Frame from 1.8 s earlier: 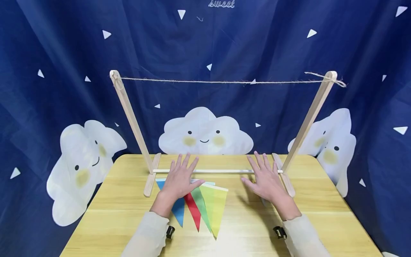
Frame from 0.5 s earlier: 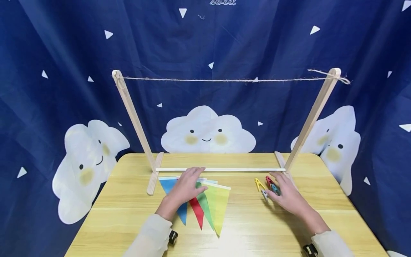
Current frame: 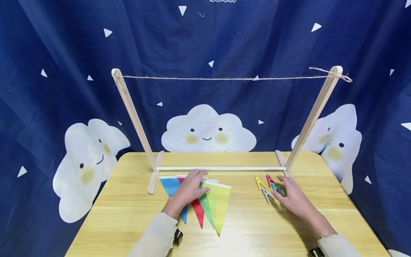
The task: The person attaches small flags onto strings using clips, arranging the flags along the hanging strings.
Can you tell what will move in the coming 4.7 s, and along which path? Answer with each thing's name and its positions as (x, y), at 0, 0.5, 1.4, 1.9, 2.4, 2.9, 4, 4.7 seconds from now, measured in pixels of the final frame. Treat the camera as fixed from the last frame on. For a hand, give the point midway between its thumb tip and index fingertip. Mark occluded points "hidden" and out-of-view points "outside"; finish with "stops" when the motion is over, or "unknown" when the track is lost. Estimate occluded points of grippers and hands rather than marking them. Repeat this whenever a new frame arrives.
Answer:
yellow triangular flag: (219, 201) (219, 201) (219, 201) (219, 200) (220, 200) (222, 194) (227, 178) (234, 165)
light blue clothespin: (277, 188) (277, 188) (277, 189) (277, 189) (277, 188) (278, 185) (279, 166) (283, 150)
left hand: (208, 182) (208, 184) (208, 184) (207, 186) (208, 186) (210, 181) (218, 168) (226, 155)
right hand: (275, 185) (278, 191) (277, 195) (278, 195) (279, 195) (280, 189) (283, 170) (285, 152)

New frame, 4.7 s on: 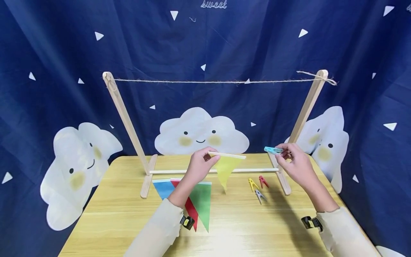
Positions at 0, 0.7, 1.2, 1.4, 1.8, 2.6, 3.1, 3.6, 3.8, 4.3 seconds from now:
yellow triangular flag: (226, 166) (232, 152) (236, 144) (237, 139) (242, 133) (259, 124) (272, 117) (282, 112) (286, 110) (292, 103)
light blue clothespin: (274, 151) (276, 133) (283, 121) (286, 115) (289, 103) (301, 83) (310, 76) (314, 70) stops
left hand: (219, 156) (226, 142) (229, 133) (230, 127) (236, 122) (251, 111) (264, 103) (273, 99) (276, 97) (281, 90)
right hand: (276, 153) (279, 134) (288, 122) (291, 115) (295, 102) (308, 79) (316, 72) (322, 65) stops

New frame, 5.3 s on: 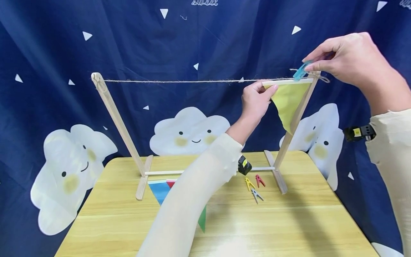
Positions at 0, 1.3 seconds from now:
right hand: (309, 64) (304, 70)

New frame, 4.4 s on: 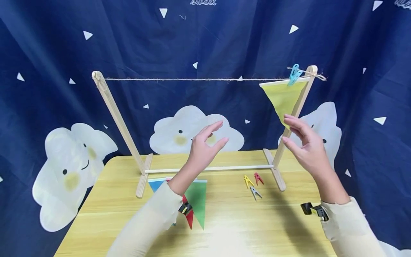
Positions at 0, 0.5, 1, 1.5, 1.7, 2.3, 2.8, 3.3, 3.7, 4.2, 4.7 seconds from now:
green triangular flag: (198, 196) (198, 196) (198, 196) (198, 196) (198, 196) (198, 196) (198, 196) (198, 196) (189, 192) stops
left hand: (225, 130) (213, 145) (205, 159) (197, 169) (194, 172) (187, 180) (186, 182) stops
right hand: (284, 130) (270, 146) (263, 158) (258, 171) (258, 177) (256, 189) (255, 197) stops

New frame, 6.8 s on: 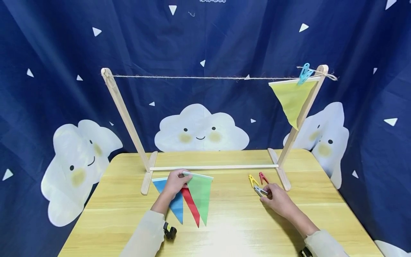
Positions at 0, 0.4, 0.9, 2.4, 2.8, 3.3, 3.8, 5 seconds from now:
green triangular flag: (201, 192) (201, 190) (202, 186) (207, 170) (209, 163) (213, 157) (214, 148) (222, 128)
gray clothespin: (260, 191) (261, 190) (262, 186) (258, 162) (260, 152) (258, 143) (258, 133) (263, 113)
left hand: (191, 176) (191, 175) (192, 172) (197, 159) (199, 151) (202, 144) (202, 136) (209, 115)
right hand: (263, 198) (263, 195) (264, 188) (261, 163) (264, 154) (262, 144) (261, 133) (268, 111)

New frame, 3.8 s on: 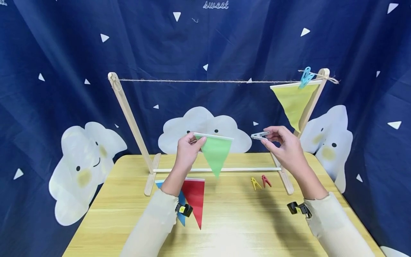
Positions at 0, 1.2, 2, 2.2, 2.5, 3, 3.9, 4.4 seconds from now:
green triangular flag: (216, 150) (224, 130) (237, 120) (240, 116) (244, 111) (248, 107) stops
gray clothespin: (259, 136) (265, 115) (271, 95) (272, 89) (271, 80) (272, 70) (260, 73) (256, 76)
left hand: (204, 138) (211, 118) (223, 104) (226, 100) (230, 96) (233, 92) (233, 88) (234, 87)
right hand: (263, 136) (270, 114) (276, 93) (277, 86) (276, 77) (277, 65) (264, 67) (258, 70)

